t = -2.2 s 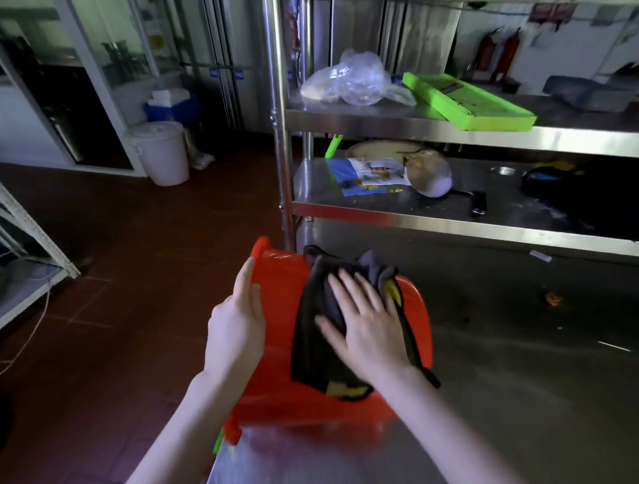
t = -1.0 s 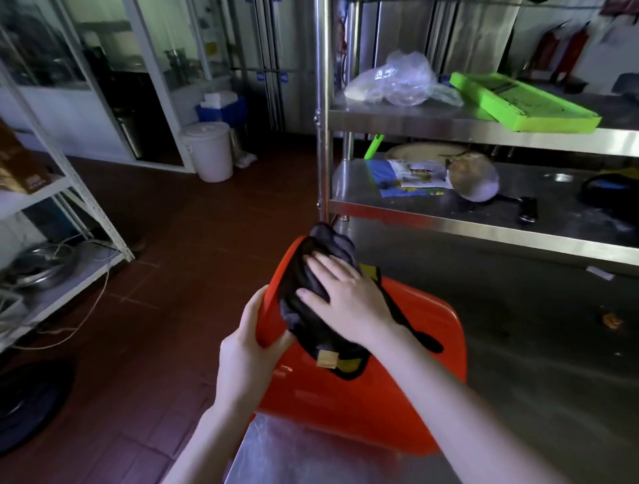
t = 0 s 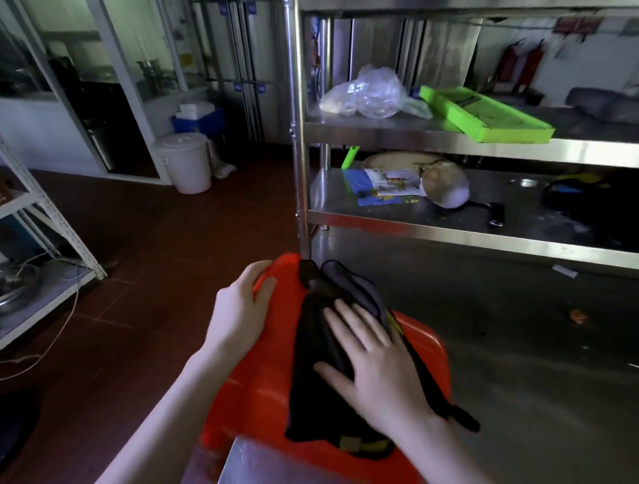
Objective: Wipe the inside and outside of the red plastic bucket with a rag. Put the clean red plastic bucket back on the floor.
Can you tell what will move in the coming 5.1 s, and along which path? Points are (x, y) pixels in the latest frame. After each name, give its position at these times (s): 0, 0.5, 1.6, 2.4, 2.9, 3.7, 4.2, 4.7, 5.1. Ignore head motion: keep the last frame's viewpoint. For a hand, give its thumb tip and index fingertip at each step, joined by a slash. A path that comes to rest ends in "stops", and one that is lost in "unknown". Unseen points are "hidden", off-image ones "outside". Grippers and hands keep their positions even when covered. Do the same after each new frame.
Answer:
red plastic bucket: (321, 374) (333, 367) (323, 381) (311, 385) (314, 390) (298, 394) (269, 371) (226, 320) (223, 298)
dark gray and yellow rag: (349, 359) (313, 316) (327, 351) (358, 371) (385, 357) (364, 334) (392, 332) (398, 400) (398, 400)
left hand: (271, 275)/(273, 259) (249, 311)/(254, 283) (292, 261)/(278, 252) (271, 297)/(261, 274) (261, 304)/(252, 283) (272, 334)/(255, 294) (260, 333)/(250, 268) (228, 315)/(210, 278) (216, 325)/(208, 303)
right hand: (321, 359)/(331, 308) (285, 284)/(295, 260) (288, 355)/(298, 305) (322, 396)/(324, 335) (370, 325)/(368, 306) (355, 309)/(348, 301) (403, 313)/(393, 304) (380, 342)/(378, 331) (286, 258)/(286, 274)

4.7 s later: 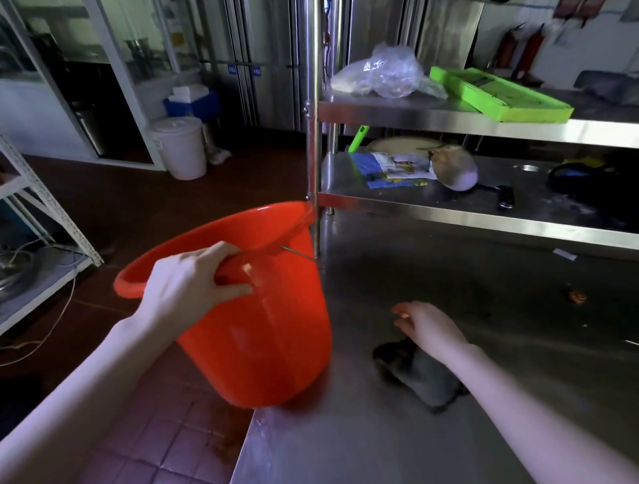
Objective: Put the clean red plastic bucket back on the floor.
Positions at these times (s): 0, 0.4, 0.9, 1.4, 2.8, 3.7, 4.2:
red plastic bucket: (245, 299) (207, 266) (216, 266) (159, 284) (190, 377) (216, 364) (216, 364)
left hand: (256, 291)/(237, 254) (243, 301)/(233, 280) (228, 329)/(214, 286) (114, 332)/(69, 317) (166, 434)/(154, 431) (202, 363)/(203, 362) (250, 342)/(246, 330)
right hand: (396, 320)/(393, 309) (309, 237)/(308, 253) (298, 259)/(312, 257) (248, 271)/(258, 267) (240, 392)/(249, 377) (279, 346)/(287, 351) (288, 343)/(295, 341)

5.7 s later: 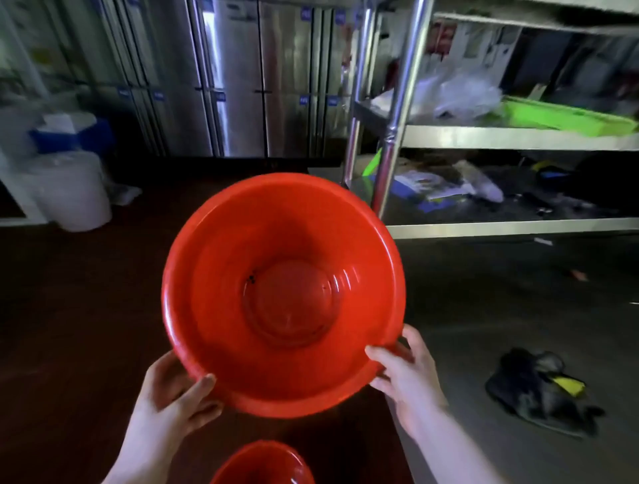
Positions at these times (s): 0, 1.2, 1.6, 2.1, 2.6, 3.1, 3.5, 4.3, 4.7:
red plastic bucket: (285, 294) (495, 306) (496, 291) (470, 275) (476, 272) (535, 292) (555, 308) (577, 288) (564, 299)
dark gray and yellow rag: (541, 392) (541, 392) (541, 392) (542, 392) (601, 410) outside outside outside outside
left hand: (212, 379)/(188, 351) (461, 367)/(426, 310) (480, 348)/(465, 285) (493, 345)/(474, 286) (532, 349)/(487, 303) (564, 370)/(544, 317) (557, 383)/(546, 330) outside/(580, 313) outside/(605, 345)
right hand: (365, 348)/(382, 321) (606, 366)/(620, 339) (633, 334)/(619, 318) (557, 421)/(527, 370) (627, 408)/(610, 390) outside outside outside outside/(633, 316)

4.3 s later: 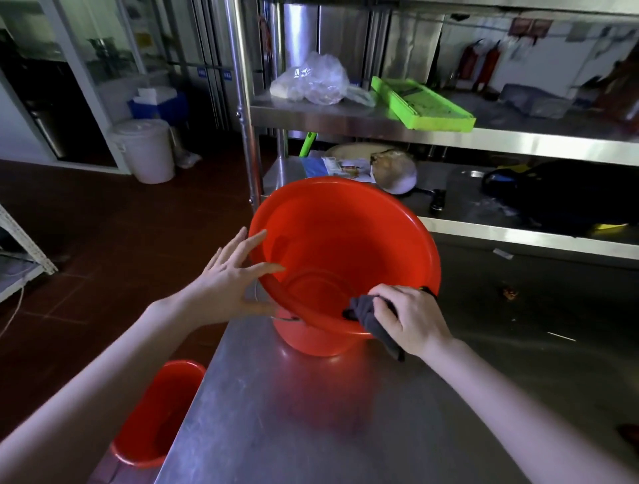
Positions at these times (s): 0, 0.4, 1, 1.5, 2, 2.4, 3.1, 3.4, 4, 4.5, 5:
red plastic bucket: (341, 264) (325, 270) (333, 265) (328, 269) (318, 262) (320, 261) (319, 260) (299, 262) (296, 266) (308, 266) (294, 269)
dark gray and yellow rag: (384, 317) (342, 305) (368, 298) (400, 274) (357, 292) (358, 288) (375, 278) (347, 283) (341, 286) (370, 283) (363, 267)
left hand: (282, 312)/(287, 272) (321, 309)/(296, 302) (331, 310)/(303, 297) (284, 290)/(280, 278) (303, 299)/(295, 289) (310, 296)/(299, 286) (292, 290)/(289, 283) (307, 303)/(299, 290) (303, 308)/(294, 283) (286, 303)/(277, 292) (276, 306)/(278, 290)
right hand: (376, 294)/(370, 299) (330, 287)/(334, 286) (358, 294)/(352, 284) (402, 248)/(389, 266) (358, 285)/(354, 283) (352, 276)/(346, 285) (371, 268)/(362, 279) (347, 272)/(342, 278) (333, 277)/(330, 285) (366, 270)/(359, 284) (369, 249)/(363, 259)

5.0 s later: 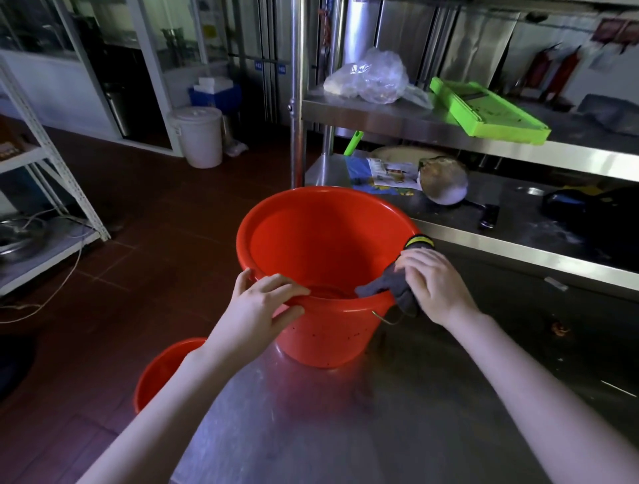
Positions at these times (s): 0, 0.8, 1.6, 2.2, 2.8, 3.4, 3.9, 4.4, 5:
red plastic bucket: (327, 271) (330, 278) (331, 279) (340, 281) (337, 278) (337, 276) (346, 275) (336, 280) (328, 316)
dark gray and yellow rag: (399, 279) (401, 286) (405, 293) (414, 289) (395, 304) (361, 315) (394, 307) (351, 351) (343, 381)
left hand: (304, 307)/(309, 290) (293, 314)/(292, 301) (285, 316)/(281, 302) (284, 306)/(287, 290) (299, 310)/(288, 296) (284, 301)/(283, 286) (295, 307)/(293, 293) (256, 282)/(262, 244) (238, 339)/(236, 314)
right hand: (409, 261)/(400, 270) (411, 268)/(400, 284) (412, 281)/(398, 294) (424, 270)/(414, 285) (401, 282)/(394, 295) (351, 301)/(349, 308) (388, 289)/(384, 309) (333, 345)/(338, 347) (322, 418)/(328, 384)

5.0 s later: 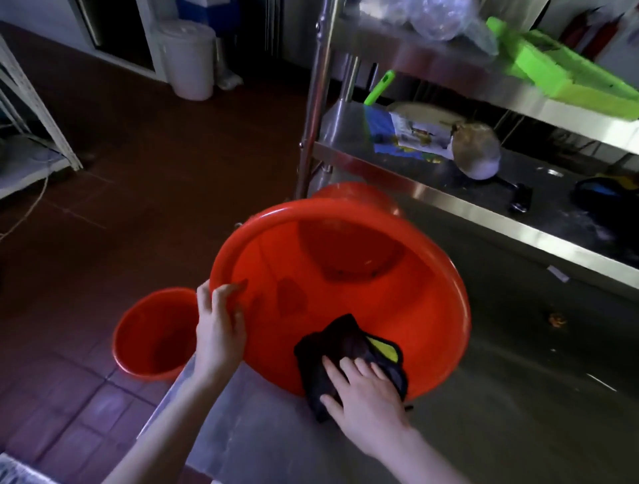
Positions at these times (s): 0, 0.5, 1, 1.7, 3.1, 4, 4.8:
red plastic bucket: (339, 294) (352, 284) (344, 252) (334, 243) (394, 281) (372, 260) (364, 266)
dark gray and yellow rag: (347, 364) (349, 342) (358, 275) (339, 270) (401, 295) (332, 322) (371, 292)
left hand: (234, 310)/(235, 283) (258, 296)/(256, 280) (265, 301)/(257, 291) (264, 302)/(257, 293) (302, 313)/(298, 276) (295, 320)/(284, 287) (280, 297)/(280, 263)
right hand: (323, 402)/(330, 364) (319, 353)/(330, 327) (337, 265)/(356, 251) (320, 260)/(335, 246) (377, 286)/(389, 268) (312, 315)/(327, 294) (351, 277)/(362, 260)

